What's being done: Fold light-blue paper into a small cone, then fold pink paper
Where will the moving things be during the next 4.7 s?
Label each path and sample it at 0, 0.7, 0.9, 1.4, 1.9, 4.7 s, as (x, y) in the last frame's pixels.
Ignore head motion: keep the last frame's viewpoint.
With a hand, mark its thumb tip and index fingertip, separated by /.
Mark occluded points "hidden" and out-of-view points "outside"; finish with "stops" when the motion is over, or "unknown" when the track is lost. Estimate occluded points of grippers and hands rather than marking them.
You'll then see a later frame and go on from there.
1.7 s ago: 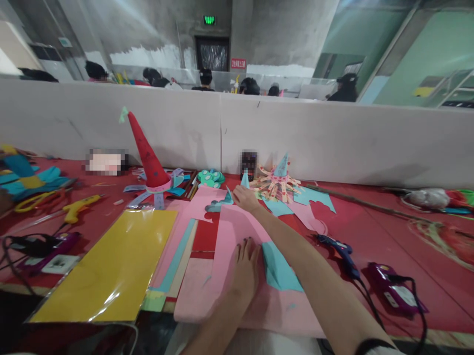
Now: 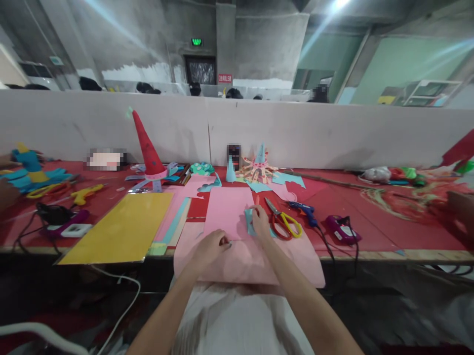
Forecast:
pink pen-like tool: hidden (255, 203) (254, 205) (258, 202) (264, 202) (253, 219)
left hand: (228, 244)/(227, 244) (193, 214)/(195, 209) (207, 209)/(210, 202) (213, 213)/(210, 203) (212, 213)/(211, 206) (240, 215)/(240, 223)

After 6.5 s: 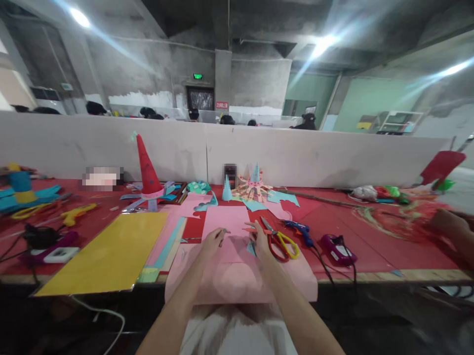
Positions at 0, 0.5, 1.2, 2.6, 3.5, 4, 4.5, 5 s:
light-blue paper scrap: (253, 248) (253, 248) (253, 248) (253, 248) (253, 248) (253, 248) (266, 239) (282, 231)
pink pen-like tool: (250, 228) (244, 235) (240, 235) (190, 219) (183, 228) stops
left hand: (227, 232)/(228, 234) (233, 237)/(230, 236) (236, 241)/(234, 238) (203, 226)/(199, 215) (225, 236)/(230, 230) (225, 236)/(229, 230) (216, 231)/(217, 225) (242, 264)/(246, 241)
right hand: (257, 220)/(247, 225) (245, 225)/(249, 235) (237, 235)/(241, 237) (242, 228)/(240, 230) (274, 245)/(271, 239) (278, 244)/(278, 235) (260, 254)/(258, 245) (269, 248)/(274, 238)

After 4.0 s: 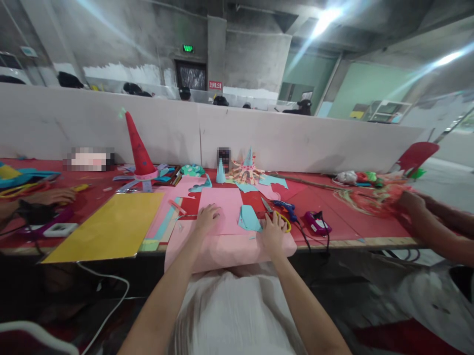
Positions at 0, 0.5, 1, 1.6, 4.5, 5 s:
pink paper sheet: (221, 210) (221, 210) (222, 211) (220, 204) (235, 213) (234, 202)
light-blue paper scrap: (250, 219) (254, 212) (270, 208) (272, 214) stops
left hand: (218, 215)/(222, 210) (209, 211)/(210, 206) (234, 237)/(237, 218) (227, 221)/(227, 223) (212, 218)/(219, 212) (203, 222)/(205, 217)
right hand: (266, 220)/(266, 213) (250, 228)/(248, 222) (258, 224)/(263, 215) (261, 223)/(266, 211) unknown

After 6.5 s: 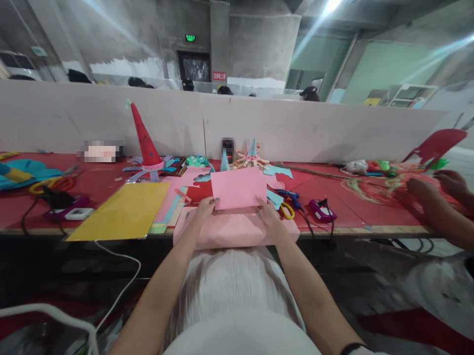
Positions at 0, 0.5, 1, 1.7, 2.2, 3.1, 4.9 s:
pink paper sheet: (239, 188) (239, 188) (237, 187) (239, 188) (232, 175) (235, 176) (244, 182)
left hand: (220, 200)/(217, 202) (222, 199)/(219, 200) (222, 198)/(216, 203) (226, 203)/(223, 205) (226, 195)/(225, 197) (219, 188)/(215, 195) (233, 198)/(231, 203)

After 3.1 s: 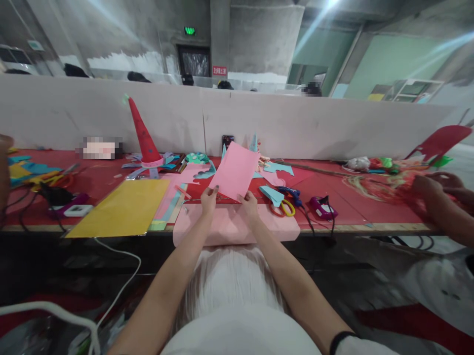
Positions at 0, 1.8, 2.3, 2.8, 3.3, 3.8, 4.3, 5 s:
pink paper sheet: (236, 173) (245, 179) (244, 179) (244, 182) (243, 183) (245, 178) (243, 179) (242, 182)
left hand: (218, 185)/(215, 192) (233, 195)/(231, 200) stops
right hand: (239, 195)/(241, 194) (239, 194)/(239, 193) (238, 195)/(238, 194) (239, 195)/(239, 197) (245, 192)/(239, 193) (248, 193)/(242, 193) unknown

